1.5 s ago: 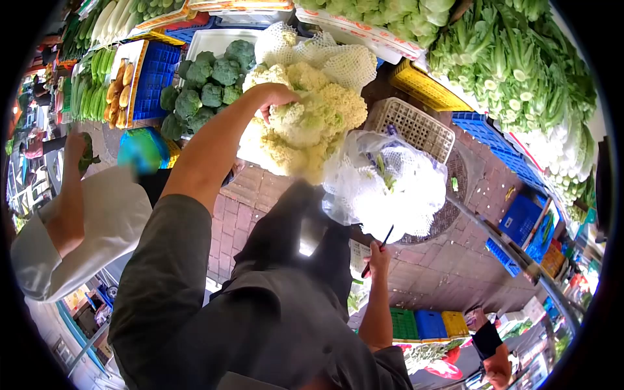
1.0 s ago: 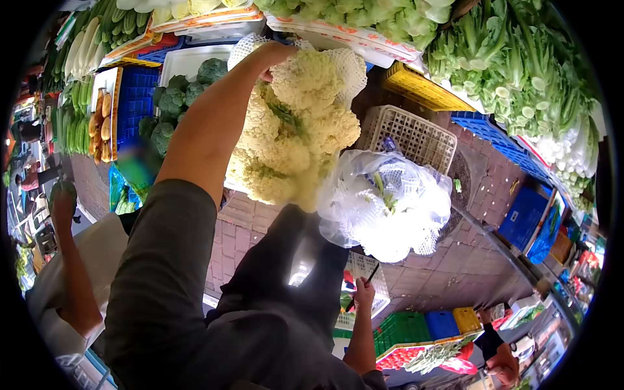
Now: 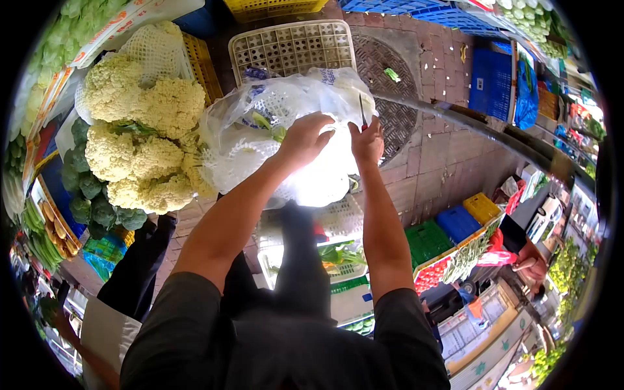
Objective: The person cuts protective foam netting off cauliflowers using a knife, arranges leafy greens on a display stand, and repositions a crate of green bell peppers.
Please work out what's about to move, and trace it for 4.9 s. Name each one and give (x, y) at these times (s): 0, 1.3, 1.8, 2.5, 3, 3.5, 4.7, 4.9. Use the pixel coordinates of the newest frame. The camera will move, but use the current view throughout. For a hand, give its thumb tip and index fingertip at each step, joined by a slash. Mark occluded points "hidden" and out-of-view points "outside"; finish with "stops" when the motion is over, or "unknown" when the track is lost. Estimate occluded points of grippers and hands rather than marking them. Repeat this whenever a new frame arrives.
red and black knife: (364, 119) (383, 112) (409, 100) (383, 113) (398, 115) (407, 110) (400, 130) (407, 160)
clear plastic bag with blue print: (288, 136) (288, 130) (305, 124) (290, 126) (304, 123) (316, 127) (326, 116) (327, 112)
cauliflower head with pale green stalks: hidden hidden hidden hidden hidden (325, 141) (357, 166) (335, 146)
white foam net sleeve: hidden hidden hidden hidden hidden (313, 138) (355, 155) (332, 141)
left hand: (329, 136)/(329, 124) (325, 117)/(316, 113) (273, 135)/(268, 116) (320, 104)/(314, 94) (322, 94)/(324, 86) (298, 125)/(306, 111) (334, 182)/(345, 172) (314, 175)/(336, 167)
right hand: (354, 126)/(371, 119) (373, 100)/(370, 105) (394, 94)/(394, 96) (366, 108)/(365, 112) (388, 105)/(388, 111) (403, 96)/(400, 102) (395, 126)/(393, 131) (391, 159)/(392, 152)

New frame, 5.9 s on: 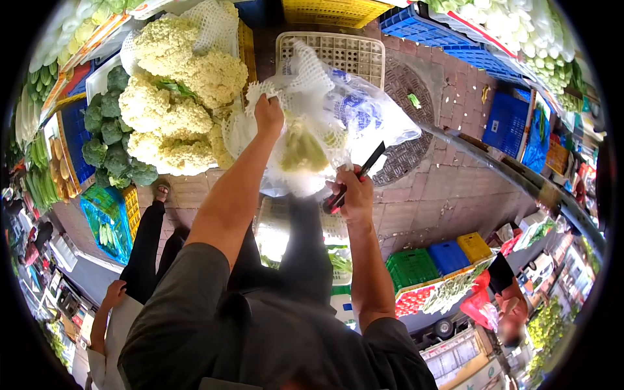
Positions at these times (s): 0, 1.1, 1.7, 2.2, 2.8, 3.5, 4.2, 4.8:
red and black knife: (355, 176) (332, 190) (362, 189) (368, 186) (381, 189) (358, 247) (353, 317) outside
cauliflower head with pale green stalks: (304, 144) (300, 146) (310, 162) (303, 151) (309, 155) (298, 177) (299, 201) (304, 211)
white foam net sleeve: (312, 132) (308, 152) (331, 159) (336, 158) (347, 160) (330, 200) (330, 251) (329, 370)
left hand: (273, 95)/(272, 93) (309, 147)/(302, 151) (303, 144)/(304, 141) (298, 130)/(298, 133) (300, 142)/(299, 131) (286, 173)/(281, 150) (278, 195)/(280, 161) (273, 202)/(290, 166)
right hand: (343, 169)/(345, 172) (315, 181)/(313, 186) (348, 184)/(349, 188) (359, 180)/(359, 182) (372, 180)/(366, 177) (332, 262)/(332, 238) (321, 329)/(315, 299) outside/(391, 379)

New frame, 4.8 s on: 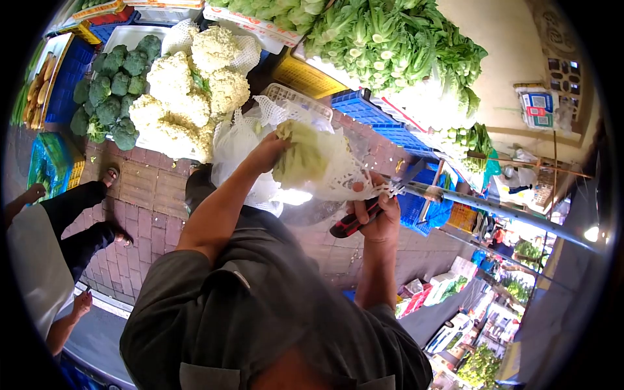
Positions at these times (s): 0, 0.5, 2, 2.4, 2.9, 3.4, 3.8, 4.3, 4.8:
red and black knife: (366, 213) (408, 193) (292, 166) (290, 177) (312, 178) (275, 139) (217, 125) (229, 131) (264, 174)
cauliflower head with pale green stalks: (302, 154) (293, 152) (255, 187) (242, 185) (212, 184) (186, 195) (182, 193) (184, 176) (226, 179)
white foam net sleeve: (343, 171) (328, 170) (280, 205) (270, 204) (249, 188) (218, 194) (211, 188) (212, 174) (244, 210)
small cauliflower floret: hidden hidden (284, 193) (276, 197) (288, 178) (258, 145) (209, 136) (204, 141) (204, 141)
left hand: (292, 143)/(301, 133) (291, 144)/(293, 132) (252, 178)/(249, 169) (237, 170)/(236, 164) (206, 176)/(208, 172) (177, 185)/(178, 182) (174, 186)/(175, 184) (179, 165)/(180, 162) (221, 166)/(226, 165)
right hand: (385, 195)/(368, 170) (359, 183)/(361, 167) (283, 180)/(285, 169) (281, 184)/(284, 178) (299, 175)/(301, 170) (267, 134)/(268, 130) (209, 119)/(211, 118) (220, 129)/(225, 126) (251, 179)/(247, 181)

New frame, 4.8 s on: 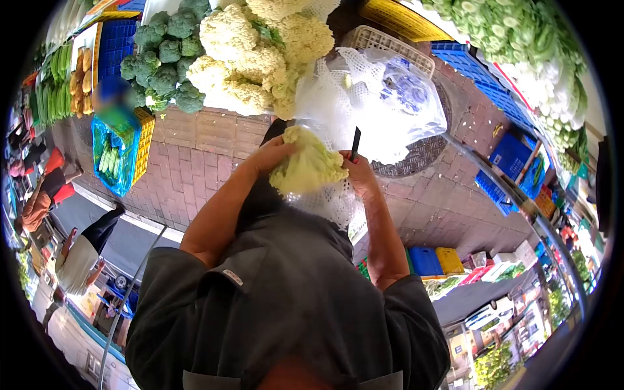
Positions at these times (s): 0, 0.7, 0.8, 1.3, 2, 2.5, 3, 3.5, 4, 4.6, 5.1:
red and black knife: (354, 151) (382, 180) (379, 177) (364, 173) (416, 194) (409, 166) (346, 88) (300, 49) (322, 68) (396, 183) (407, 148)
cauliflower head with pale green stalks: (307, 162) (341, 190) (344, 185) (350, 198) (364, 182) (357, 163) (302, 107) (272, 40) (265, 45) stops
white foam net sleeve: (327, 200) (371, 218) (372, 212) (369, 212) (365, 211) (365, 197) (312, 156) (270, 99) (298, 134) (378, 128) (362, 134)
left hand: (300, 148)/(307, 143) (345, 190)/(343, 176) (349, 184)/(344, 170) (360, 195)/(344, 181) (366, 162)/(373, 163) (345, 137)/(362, 139) (280, 106)/(291, 97) (244, 91)/(248, 88) (277, 113)/(284, 112) (387, 98)/(382, 79) (375, 111)/(377, 90)
right hand: (338, 157)/(333, 157) (379, 181)/(378, 175) (385, 182)/(383, 177) (369, 178)/(371, 178) (402, 193)/(402, 176) (387, 173)/(392, 162) (333, 102)/(341, 97) (288, 46)/(296, 40) (311, 66)/(316, 58) (397, 172)/(399, 174) (407, 140)/(410, 141)

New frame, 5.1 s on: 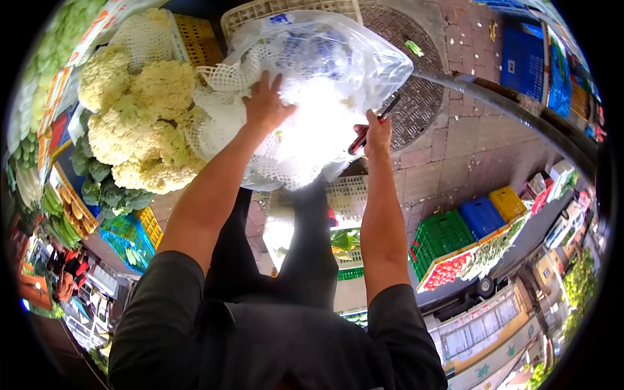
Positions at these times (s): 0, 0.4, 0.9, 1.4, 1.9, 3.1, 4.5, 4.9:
red and black knife: (374, 124) (370, 141) (378, 140) (379, 102) (331, 193) (318, 343) hidden hidden
clear plastic bag with blue print: (317, 83) (291, 91) (297, 103) (287, 94) (262, 134) (319, 326) (316, 228) (326, 232)
white foam net sleeve: (293, 146) (271, 151) (271, 151) (285, 144) (254, 144) (344, 326) (334, 221) (357, 218)
white foam net sleeve: hidden hidden hidden hidden hidden (336, 282) (348, 173) (345, 192)
left hand: (293, 106)/(279, 77) (242, 182)/(240, 165) (210, 170)/(215, 152) (240, 166)/(240, 159) (269, 209)/(266, 189) (264, 322)/(275, 317) (332, 167)/(354, 161) (340, 180)/(347, 170)
right hand: (367, 114)/(375, 110) (359, 129)/(362, 124) (368, 126)/(377, 119) (376, 79)/(379, 82) (309, 194)/(312, 194) (321, 339)/(319, 336) (323, 227)/(326, 228) (347, 228)/(350, 228)

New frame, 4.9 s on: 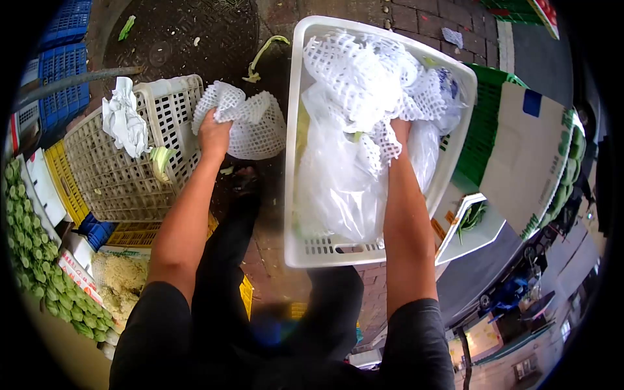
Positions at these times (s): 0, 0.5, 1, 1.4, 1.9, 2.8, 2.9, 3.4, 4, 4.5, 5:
red and black knife: hidden (448, 216) (376, 298) (354, 314) (314, 303) (302, 288) (302, 288) (310, 338) (385, 337) (402, 345) hidden
clear plastic bag with blue print: (371, 151) (405, 181) (392, 151) (382, 151) stops
white foam net sleeve: (361, 83) (417, 180) (361, 147) stops
white foam net sleeve: (242, 119) (357, 156) (341, 167) hidden hidden hidden hidden hidden hidden hidden hidden
cut cauliflower stalk: (161, 162) (161, 162) (161, 162) (161, 162) (214, 196) (300, 190) (300, 190) hidden hidden hidden hidden
crumpled white paper: (125, 117) (125, 117) (125, 117) (125, 117) (125, 117) (95, 155) (90, 186) (109, 302) (166, 341) (165, 346) (171, 352)
left hand: (231, 121)/(220, 108) (349, 184)/(359, 158) (336, 165)/(323, 145) (184, 199)/(169, 191) (187, 228)/(175, 206) (95, 170)/(89, 156) (88, 199)/(83, 182) (110, 312)/(94, 292) (168, 349)/(153, 338) (168, 358)/(150, 339) (172, 360)/(156, 348)
right hand: (378, 108)/(383, 100) (438, 206)/(446, 188) (362, 294)/(368, 280) (334, 315)/(339, 297) (293, 313)/(305, 297) (284, 304)/(295, 287) (286, 305)/(295, 288) (287, 346)/(298, 336) (376, 348)/(381, 343) (389, 357)/(397, 353) outside

